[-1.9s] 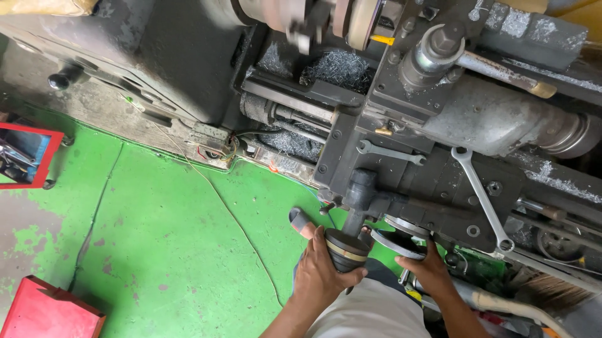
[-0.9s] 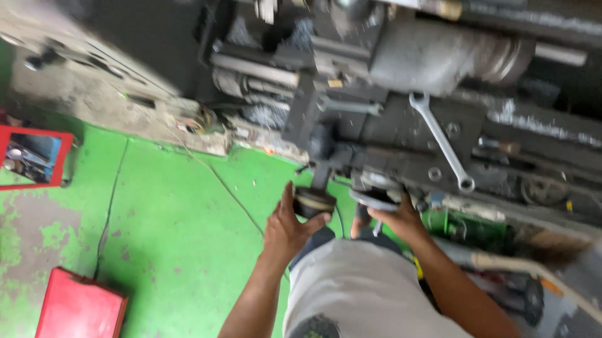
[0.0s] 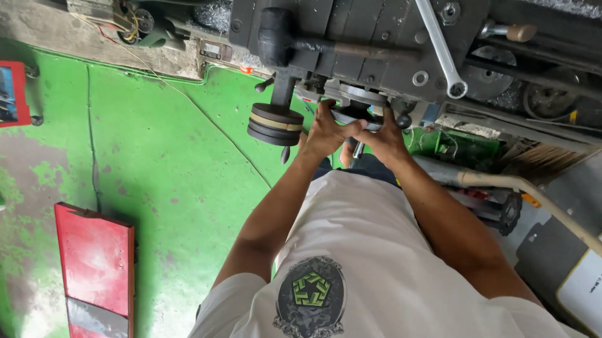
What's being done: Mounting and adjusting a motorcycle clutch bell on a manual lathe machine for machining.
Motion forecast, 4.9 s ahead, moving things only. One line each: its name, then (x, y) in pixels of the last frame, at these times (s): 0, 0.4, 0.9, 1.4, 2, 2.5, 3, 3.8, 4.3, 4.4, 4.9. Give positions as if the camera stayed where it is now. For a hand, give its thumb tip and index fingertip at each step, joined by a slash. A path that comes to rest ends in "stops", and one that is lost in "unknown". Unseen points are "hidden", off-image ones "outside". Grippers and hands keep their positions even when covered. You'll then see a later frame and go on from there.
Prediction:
silver carriage handwheel: (357, 117) (357, 117) (359, 115) (354, 114) (350, 113) (347, 112) (346, 113) (345, 111) (349, 112) stops
left hand: (366, 129)/(334, 104) (367, 125)/(334, 103) (362, 130)/(331, 101) (307, 136)/(250, 88) (290, 131)/(240, 94) (286, 133)/(241, 90) stops

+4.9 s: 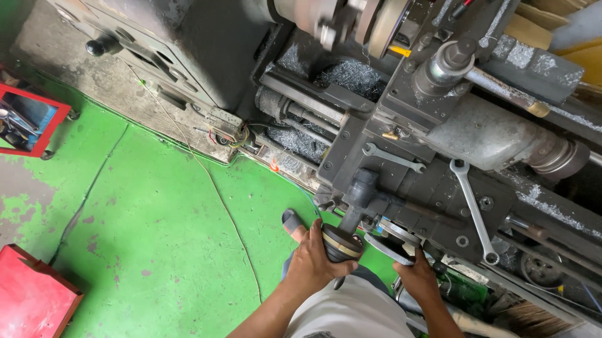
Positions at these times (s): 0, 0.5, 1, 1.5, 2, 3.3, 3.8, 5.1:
black cross-slide handwheel with brass ring: (341, 244) (342, 245) (340, 247) (339, 250) (336, 246) (329, 245) (329, 245) (348, 241)
left hand: (355, 264)/(319, 218) (355, 265)/(319, 219) (337, 253)/(326, 221) (316, 237)/(361, 242) (311, 232)/(353, 237) (407, 271)/(378, 241) (412, 273)/(378, 244) (375, 269)/(335, 228)
right hand: (396, 262)/(419, 247) (396, 263)/(419, 248) (397, 263)/(418, 248) (391, 264)/(421, 247) (394, 268)/(420, 250) (391, 268)/(417, 251) (394, 269)/(407, 246) unknown

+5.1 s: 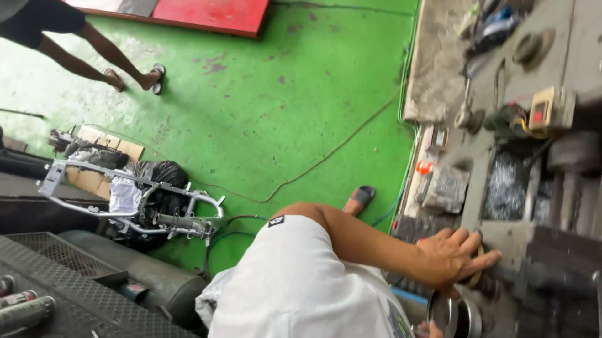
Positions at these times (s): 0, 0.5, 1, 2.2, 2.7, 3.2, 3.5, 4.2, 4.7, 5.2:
black cross-slide handwheel with brass ring: (472, 265) (463, 256) (464, 266) (460, 261) (466, 262) (467, 262) (470, 263) (476, 263) (475, 262) (454, 259)
silver carriage handwheel: hidden hidden (439, 323) (453, 313) stops
left hand: (455, 300)/(499, 249) (457, 212)/(446, 208) (474, 286)/(469, 241) (468, 286)/(485, 231) (477, 285)/(486, 230) (476, 284)/(487, 232) (480, 285)/(489, 232) (484, 286)/(492, 231) (480, 285)/(490, 231) (473, 244)/(460, 239)

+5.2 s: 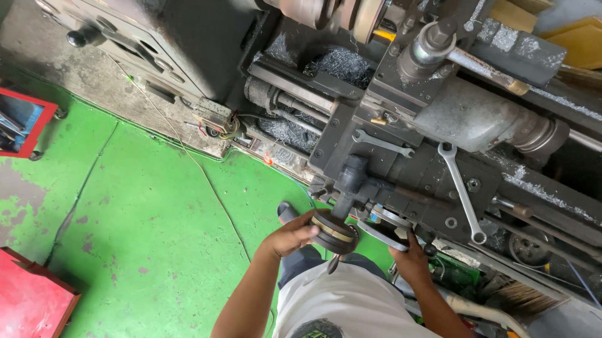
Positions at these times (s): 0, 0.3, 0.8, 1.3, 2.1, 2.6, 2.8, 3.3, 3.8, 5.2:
left hand: (318, 228)/(319, 211) (307, 221)/(353, 226) (309, 224)/(354, 230) (369, 272)/(347, 231) (404, 251)/(368, 226) (403, 251)/(367, 225) (402, 249)/(366, 222) (359, 261)/(318, 222) (299, 217)/(296, 214) (345, 249)/(307, 206)

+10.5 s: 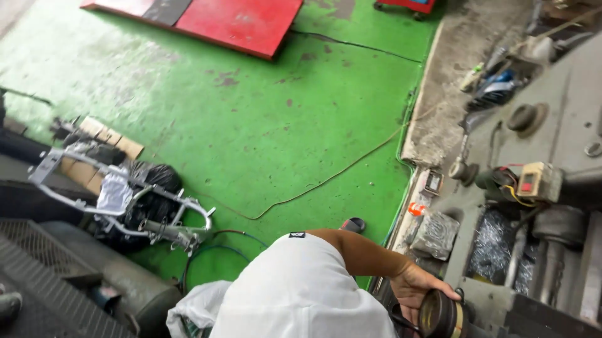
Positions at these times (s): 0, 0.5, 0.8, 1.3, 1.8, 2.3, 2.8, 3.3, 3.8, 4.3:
black cross-slide handwheel with brass ring: (441, 315) (442, 318) (441, 312) (441, 312) (441, 312) (441, 312) (441, 312) (441, 312) (453, 314) (457, 312)
left hand: (458, 295)/(444, 330) outside/(475, 320) unknown

